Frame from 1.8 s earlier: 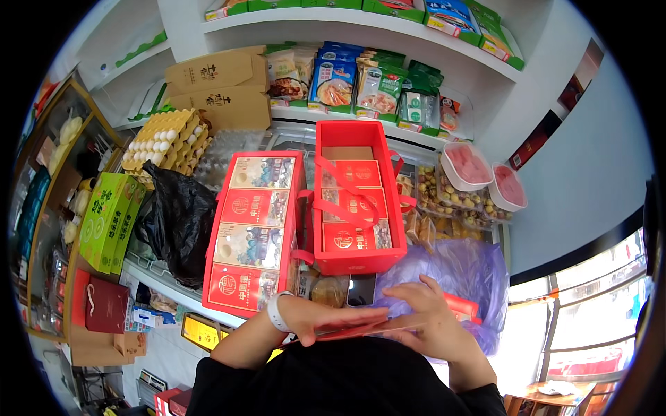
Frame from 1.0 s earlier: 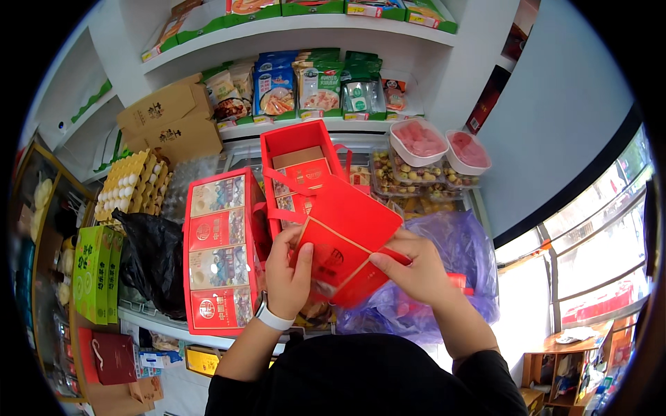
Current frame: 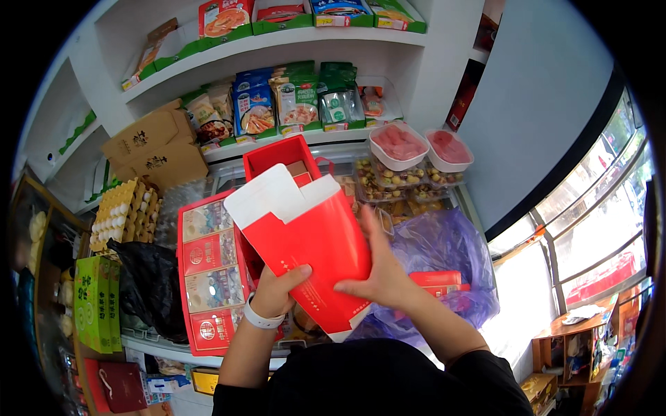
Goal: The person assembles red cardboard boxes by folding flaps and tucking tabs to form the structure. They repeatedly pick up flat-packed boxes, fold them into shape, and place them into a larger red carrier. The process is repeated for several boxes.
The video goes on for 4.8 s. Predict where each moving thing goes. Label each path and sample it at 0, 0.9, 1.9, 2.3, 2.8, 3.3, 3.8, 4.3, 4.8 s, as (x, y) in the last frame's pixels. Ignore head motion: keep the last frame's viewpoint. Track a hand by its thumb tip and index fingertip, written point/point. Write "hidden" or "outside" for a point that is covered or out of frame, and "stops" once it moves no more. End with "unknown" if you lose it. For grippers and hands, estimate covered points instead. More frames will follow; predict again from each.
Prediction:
small red cardboard box: (310, 255) (333, 289) (345, 290) (345, 291) (347, 292) (347, 294) (353, 291) (356, 295) (358, 298)
left hand: (310, 269)/(311, 240) (309, 270)/(306, 247) (319, 231)/(329, 228) (322, 236)/(328, 226) (307, 240)/(325, 226) (310, 243)/(326, 228) (325, 265)/(317, 231) (332, 273)/(328, 248) (331, 257)/(344, 237)
right hand: (333, 286)/(365, 208) (353, 276)/(354, 228) (363, 234)/(363, 228) (352, 233)/(345, 229) (351, 237)/(352, 236) (345, 242)/(349, 243) (357, 242)/(347, 235) (363, 246)/(350, 237) (365, 251)/(350, 240)

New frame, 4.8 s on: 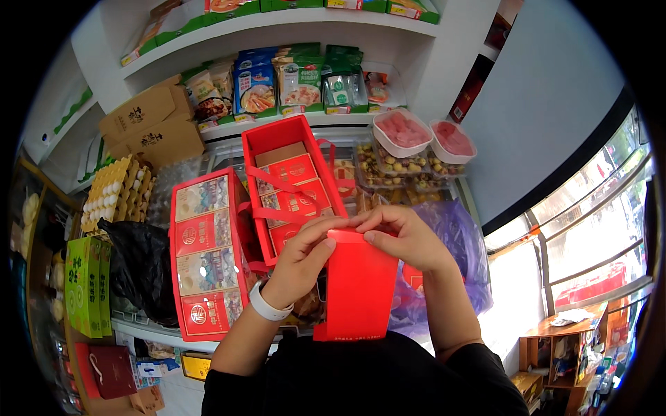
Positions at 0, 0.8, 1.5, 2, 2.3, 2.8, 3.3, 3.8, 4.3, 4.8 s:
small red cardboard box: (359, 285) (363, 286) (365, 285) (368, 287) (372, 252) (366, 252) (359, 250) (391, 285) (459, 291) (477, 308)
left hand: (333, 241)/(347, 221) (344, 254)/(328, 209) (347, 258)/(335, 217) (348, 260)/(338, 227) (372, 270)/(336, 217) (375, 280)/(339, 215) (379, 277)/(330, 220) (392, 263)/(375, 212) (452, 272)/(431, 233) (475, 292)/(453, 257)
right hand: (368, 237)/(354, 224) (356, 235)/(334, 229) (359, 233)/(342, 226) (360, 235)/(343, 226) (372, 206)/(368, 201) (367, 235)/(363, 217) (363, 259)/(352, 214) (417, 267)/(398, 229) (473, 270)/(462, 250) (479, 296)/(474, 282)

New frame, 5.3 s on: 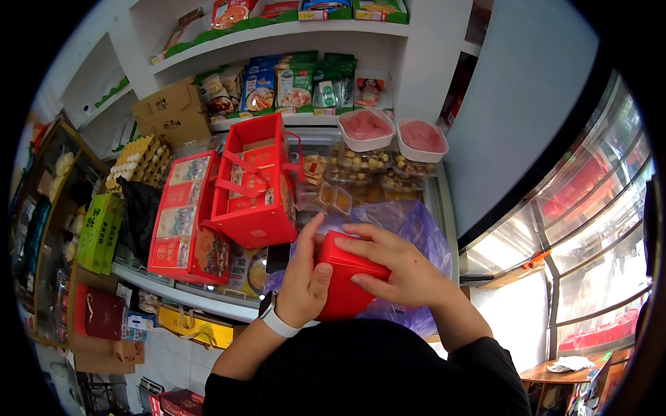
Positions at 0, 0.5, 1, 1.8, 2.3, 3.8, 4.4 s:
small red cardboard box: (347, 279) (344, 262) (360, 276) (352, 297) (345, 294) (345, 269) (346, 272)
left hand: (329, 263)/(319, 221) (357, 289)/(326, 227) (372, 309)/(345, 239) (332, 286)/(347, 271) (326, 276)/(342, 262) (315, 251)/(317, 236) (321, 245)/(329, 221)
right hand: (360, 279)/(342, 243) (358, 246)/(346, 222) (356, 250)/(347, 239) (365, 264)/(356, 267) (358, 258)/(349, 263) (365, 252)/(361, 207) (363, 246)/(356, 226)

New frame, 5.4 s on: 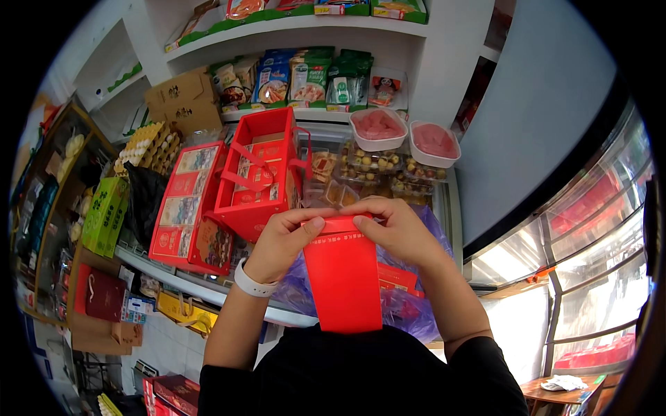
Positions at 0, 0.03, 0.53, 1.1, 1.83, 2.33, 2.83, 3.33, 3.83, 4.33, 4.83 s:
small red cardboard box: (343, 276) (343, 276) (345, 277) (352, 244) (329, 253) (332, 233) (330, 247) (322, 241) (312, 219) (317, 223) (330, 282)
mooncake in clear wrapper: (350, 198) (350, 198) (350, 198) (350, 198) (350, 198) (350, 198) (350, 198) (350, 198) (353, 211) (336, 189) hidden
left hand: (321, 222)/(332, 211) (321, 222)/(333, 213) (320, 236)/(336, 224) (307, 245)/(301, 223) (320, 273)/(338, 234) (344, 264)/(319, 211) (338, 278)/(328, 227) (327, 274)/(308, 230) (322, 255)/(290, 201) (332, 247)/(295, 200) (346, 286)/(299, 244)
right hand: (356, 222)/(346, 215) (355, 222)/(346, 216) (356, 229)/(344, 224) (363, 215)/(356, 219) (357, 263)/(337, 226) (336, 244)/(354, 218) (353, 255)/(354, 218) (356, 215)/(345, 214) (350, 211)/(357, 194) (344, 210)/(356, 185) (329, 278)/(337, 273)

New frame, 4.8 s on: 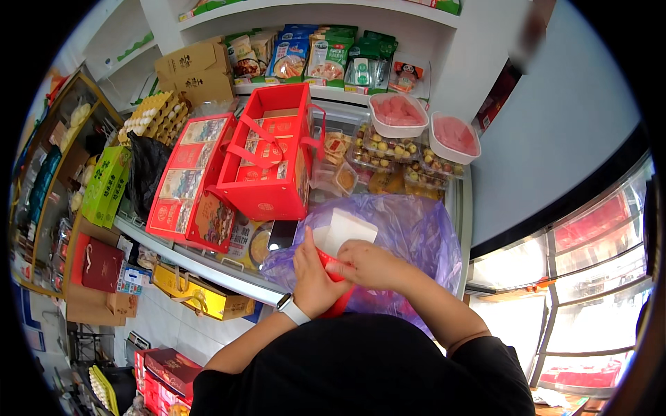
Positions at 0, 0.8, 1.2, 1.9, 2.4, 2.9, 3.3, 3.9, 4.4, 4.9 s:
small red cardboard box: (335, 272) (328, 279) (314, 271) (262, 180) (271, 94) (272, 99) (271, 102) (280, 108) stops
small red cardboard box: hidden hidden hidden hidden hidden hidden hidden hidden (383, 274) (413, 216)
red carrier with ribbon handles: (267, 154) (267, 154) (267, 154) (267, 154) (263, 135) (259, 131) (263, 133) (275, 141) stops
left hand: (350, 276)/(305, 228) (345, 281)/(303, 237) (331, 280)/(305, 233) (254, 171)/(251, 138) (225, 156)/(221, 152) (189, 162)/(190, 158) (186, 164)/(187, 162) (188, 179)/(192, 163) (260, 204)/(269, 170) (324, 237)/(320, 185)
right hand: (334, 267)/(343, 262) (336, 256)/(330, 243) (314, 259)/(315, 239) (276, 207)/(297, 161) (296, 112)/(277, 85) (289, 116)/(278, 94) (290, 119)/(276, 99) (319, 97)/(324, 93) (378, 283)/(390, 257) (445, 227)/(453, 214)

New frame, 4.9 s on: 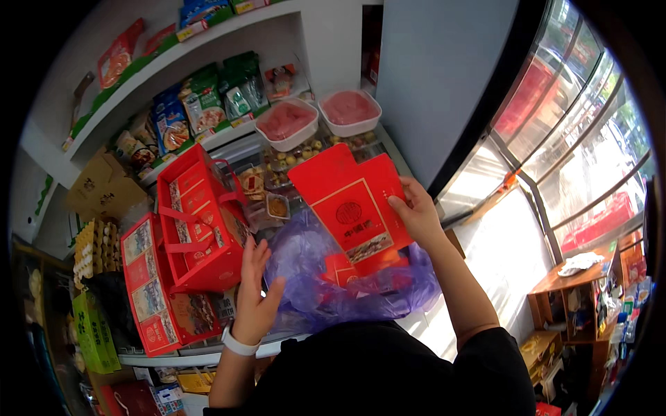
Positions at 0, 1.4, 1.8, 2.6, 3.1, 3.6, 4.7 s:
small red cardboard box: (352, 210) (311, 314) (319, 303) (268, 219) (297, 259) (336, 243) (357, 261)
left hand: (284, 281)/(253, 239) (312, 287)/(313, 256) (320, 354)/(308, 285) (285, 276)/(282, 259) (314, 311)/(285, 257) (344, 293)/(285, 234) (353, 266)/(309, 226)
right hand: (386, 203)/(387, 186) (357, 296)/(346, 292) (349, 277)/(339, 271) (313, 265)/(313, 214) (322, 312)/(310, 220) (362, 287)/(324, 195) (356, 241)/(342, 206)

